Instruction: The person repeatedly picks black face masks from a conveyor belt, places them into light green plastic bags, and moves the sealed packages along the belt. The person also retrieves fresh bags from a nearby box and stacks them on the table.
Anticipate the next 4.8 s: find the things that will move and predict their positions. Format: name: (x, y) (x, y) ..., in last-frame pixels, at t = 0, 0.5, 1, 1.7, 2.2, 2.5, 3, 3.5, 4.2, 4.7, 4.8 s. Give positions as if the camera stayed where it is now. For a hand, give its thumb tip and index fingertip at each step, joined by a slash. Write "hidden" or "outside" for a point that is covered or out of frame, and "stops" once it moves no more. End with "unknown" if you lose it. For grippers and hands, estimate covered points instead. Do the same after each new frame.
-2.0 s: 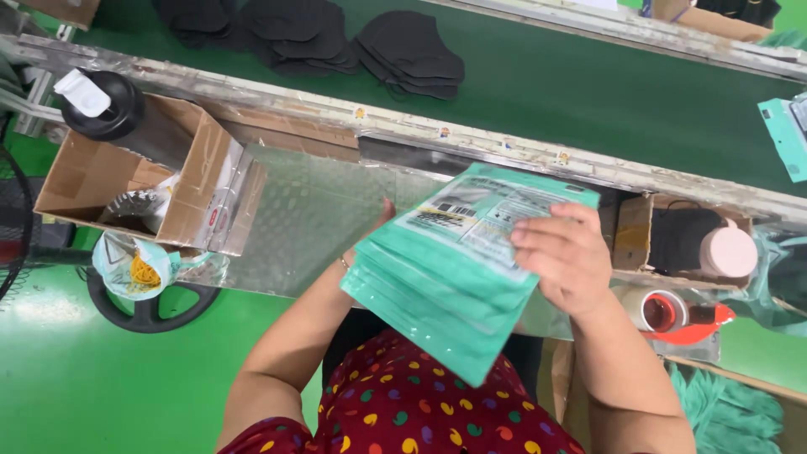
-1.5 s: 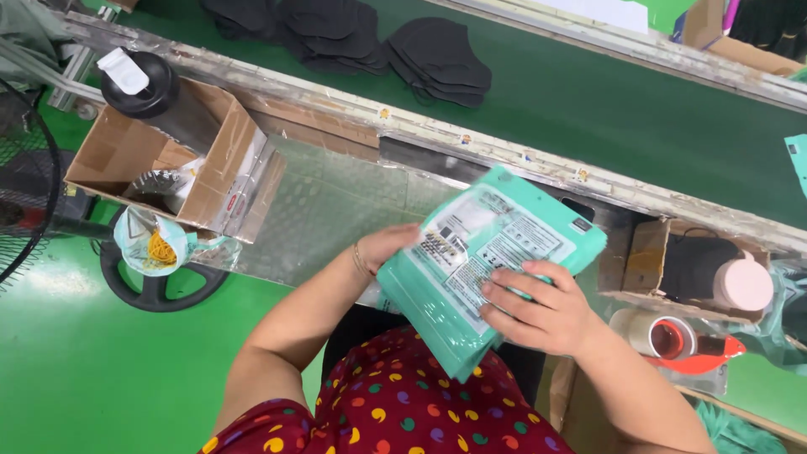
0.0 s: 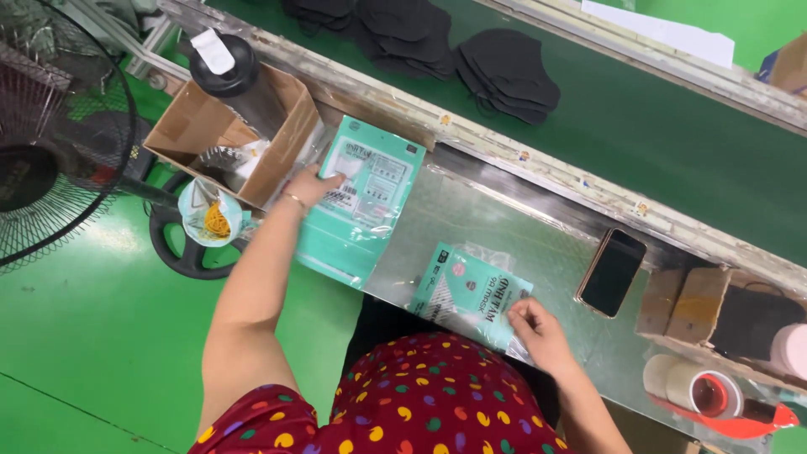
stack of light green plastic bags: (357, 202) (356, 179) stops
bunch of black face masks: (507, 76) (507, 76) (507, 76) (508, 92) (515, 259) (493, 259) (487, 298) (511, 262) (524, 233) (477, 232) (467, 250)
light green plastic bag: hidden hidden hidden hidden hidden hidden hidden (356, 186) (450, 193) (455, 236) (455, 250)
left hand: (346, 183)/(335, 174) (431, 281)/(438, 279) (205, 223)/(192, 207) (506, 126)/(511, 90) (453, 248)/(490, 241) (454, 284)/(464, 214) (448, 284)/(477, 253) (379, 155)/(370, 146) (468, 244)/(486, 240) (484, 205)/(476, 204) (497, 226)/(494, 226)
right hand: (510, 317)/(512, 317) (457, 304)/(451, 285) (492, 299)/(491, 277) (489, 303)/(490, 294) (509, 283)/(529, 248) (471, 285)/(520, 235) (486, 289)/(495, 257) (496, 268)/(502, 245) (487, 255)/(487, 245) (484, 263)/(481, 257) (473, 283)/(472, 279)

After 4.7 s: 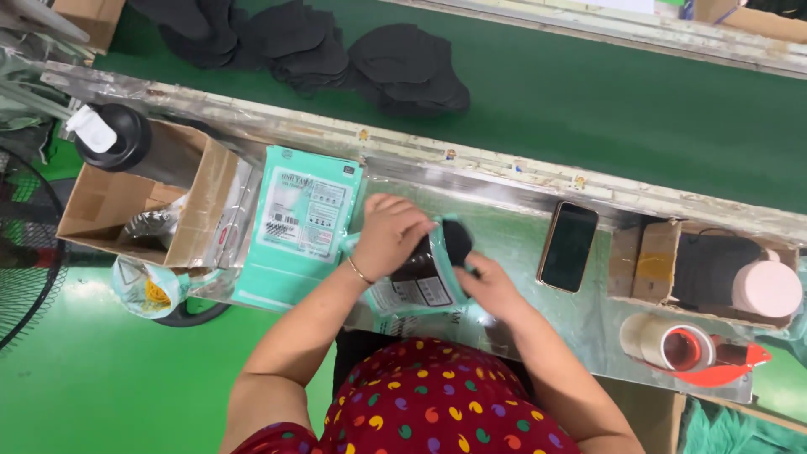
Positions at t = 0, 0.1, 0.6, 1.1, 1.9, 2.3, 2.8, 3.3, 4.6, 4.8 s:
bunch of black face masks: (436, 250) (426, 276) (423, 285) (427, 284) (488, 205) (767, 120) stops
bunch of black face masks: (409, 69) (409, 69) (409, 69) (409, 69) (409, 69) (428, 88) (461, 243) (484, 257) (461, 248) (428, 279)
light green plastic bag: (406, 271) (415, 277) (431, 280) (433, 275) (502, 205) (764, 109) stops
light green plastic bag: hidden hidden hidden hidden hidden hidden hidden (303, 227) (417, 268) (410, 276)
left hand: (432, 227)/(424, 227) (450, 245)/(448, 246) (452, 256)/(447, 249) (448, 253)/(441, 244) (430, 165)/(430, 147) (432, 119)/(440, 107) (446, 276)/(435, 206) (367, 211)/(371, 204) (424, 227)/(417, 227) (452, 248)/(448, 246)
right hand: (455, 274)/(451, 268) (450, 295)/(448, 290) (453, 265)/(452, 260) (457, 259)/(459, 255) (533, 232)/(525, 228) (507, 246)/(527, 219) (444, 275)/(462, 225) (470, 267)/(465, 249) (457, 276)/(457, 252) (450, 301)/(450, 298)

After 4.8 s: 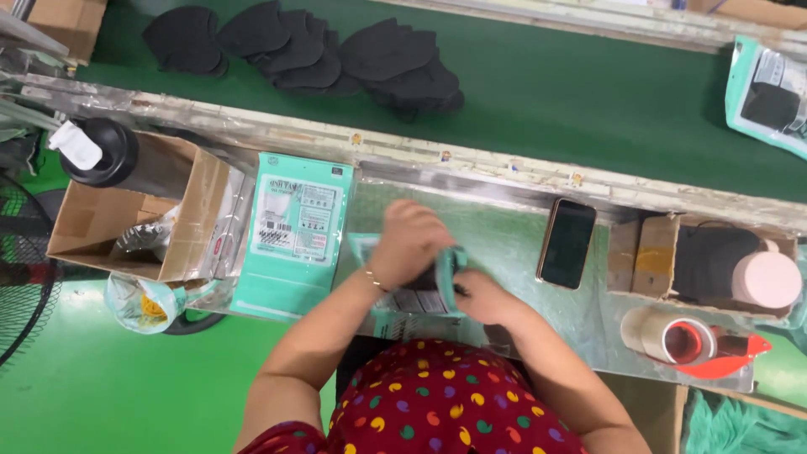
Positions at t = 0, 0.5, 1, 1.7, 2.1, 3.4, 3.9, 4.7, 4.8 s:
bunch of black face masks: (426, 275) (428, 288) (429, 272) (719, 123) stops
bunch of black face masks: (400, 67) (400, 67) (400, 67) (417, 78) (442, 236) (487, 220) (454, 230) (420, 281) (422, 275)
light green plastic bag: (409, 272) (432, 281) (435, 267) (716, 114) stops
light green plastic bag: hidden hidden hidden hidden hidden (385, 212) (414, 262) (424, 276) (427, 271)
left hand: (450, 243)/(446, 241) (454, 262)/(449, 254) (444, 246)/(429, 242) (420, 122)/(428, 97) (436, 265)/(431, 202) (409, 255)/(421, 248) (410, 213)/(408, 213) (442, 249)/(437, 243) (440, 247)/(437, 240)
right hand: (450, 295)/(450, 293) (461, 267)/(460, 260) (466, 268)/(472, 266) (492, 248)/(507, 222) (446, 269)/(473, 212) (469, 239)/(473, 221) (465, 253)/(463, 245) (449, 254)/(447, 247) (453, 255)/(448, 240)

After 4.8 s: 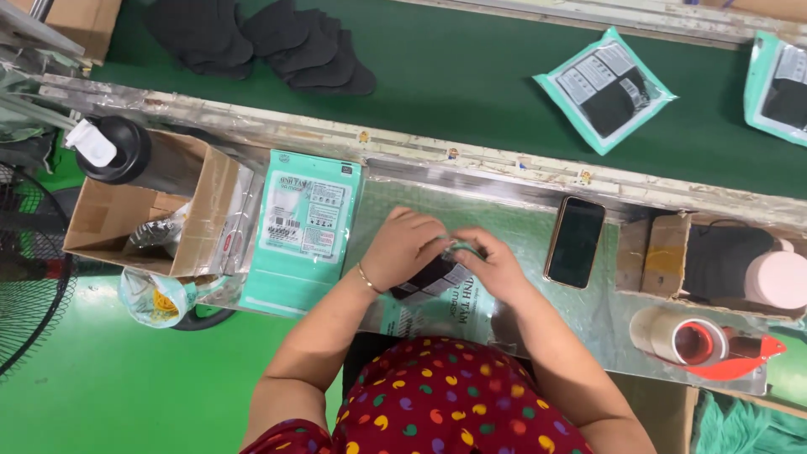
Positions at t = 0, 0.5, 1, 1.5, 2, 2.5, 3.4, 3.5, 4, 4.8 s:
bunch of black face masks: (426, 274) (438, 262) (661, 92) stops
bunch of black face masks: (306, 48) (306, 48) (417, 68) (494, 247) (457, 241) (476, 249) (484, 227) (473, 234) (438, 247) (413, 251)
light green plastic bag: (431, 270) (442, 253) (648, 86) stops
light green plastic bag: hidden hidden hidden hidden hidden (299, 226) (388, 232) (386, 228) (404, 262) (411, 243)
left hand: (445, 246)/(442, 240) (445, 234)/(440, 226) (449, 126)/(422, 47) (456, 264)/(485, 227) (439, 257)/(438, 201) (351, 198)/(356, 187) (416, 264)/(426, 259) (421, 261)/(436, 253) (415, 217)/(411, 220) (420, 218)/(414, 214)
right hand: (457, 255)/(453, 239) (465, 252)/(474, 249) (537, 233)/(531, 221) (489, 251)/(499, 219) (452, 270)/(456, 235) (471, 264)/(471, 244) (466, 243)/(467, 230) (451, 262)/(450, 242) (452, 264)/(455, 264) (448, 274)/(447, 267)

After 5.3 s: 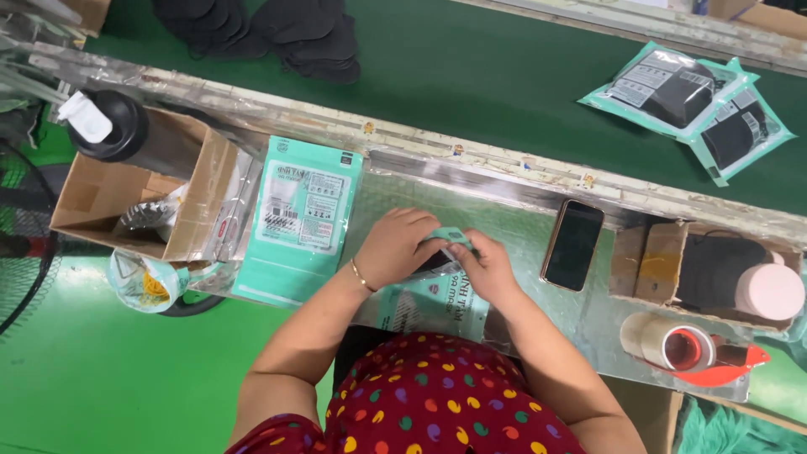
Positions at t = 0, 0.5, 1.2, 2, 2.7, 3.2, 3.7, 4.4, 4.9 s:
bunch of black face masks: (432, 261) (427, 264) (421, 247) (639, 102) stops
bunch of black face masks: (306, 37) (306, 37) (306, 37) (420, 58) (445, 239) (456, 246) (460, 246) (450, 244) (415, 279)
light green plastic bag: (431, 255) (428, 260) (428, 246) (645, 91) stops
light green plastic bag: hidden hidden hidden hidden hidden (264, 216) (304, 207) (380, 263) (397, 272)
left hand: (443, 245)/(437, 233) (437, 239)/(433, 232) (423, 221)/(417, 215) (431, 109)/(423, 60) (426, 266)/(425, 203) (316, 172)/(311, 160) (356, 209)/(362, 201) (411, 225)/(405, 223) (440, 239)/(435, 236)
right hand: (453, 249)/(450, 244) (452, 247)/(462, 243) (465, 253)/(471, 249) (521, 227)/(512, 218) (444, 269)/(474, 216) (464, 260)/(461, 234) (473, 253)/(466, 242) (452, 261)/(450, 240) (435, 290)/(436, 285)

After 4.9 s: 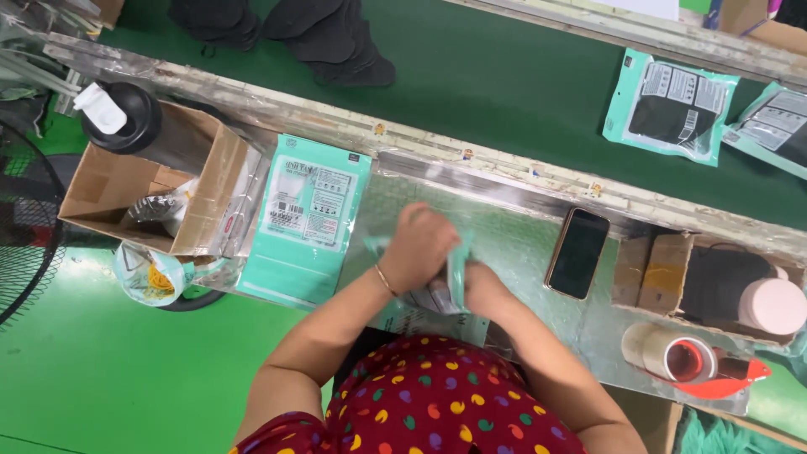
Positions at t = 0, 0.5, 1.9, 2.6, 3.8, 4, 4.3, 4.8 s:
bunch of black face masks: (436, 280) (427, 284) (766, 149) stops
bunch of black face masks: (330, 40) (330, 40) (434, 144) (472, 237) (473, 246) (465, 256) (490, 229) (453, 255)
light green plastic bag: (422, 272) (432, 279) (747, 134) stops
light green plastic bag: hidden hidden hidden hidden (314, 219) (320, 214) (396, 211) (418, 282)
left hand: (454, 241)/(449, 237) (450, 257)/(444, 250) (408, 163)/(433, 153) (446, 270)/(452, 212) (332, 166)/(326, 157) (347, 176)/(345, 172) (422, 249)/(433, 243) (433, 224)/(430, 216)
right hand: (444, 291)/(445, 287) (457, 262)/(458, 255) (480, 245)/(499, 212) (460, 271)/(518, 215) (469, 258)/(476, 222) (470, 259)/(473, 238) (469, 247)/(468, 235) (449, 282)/(446, 265)

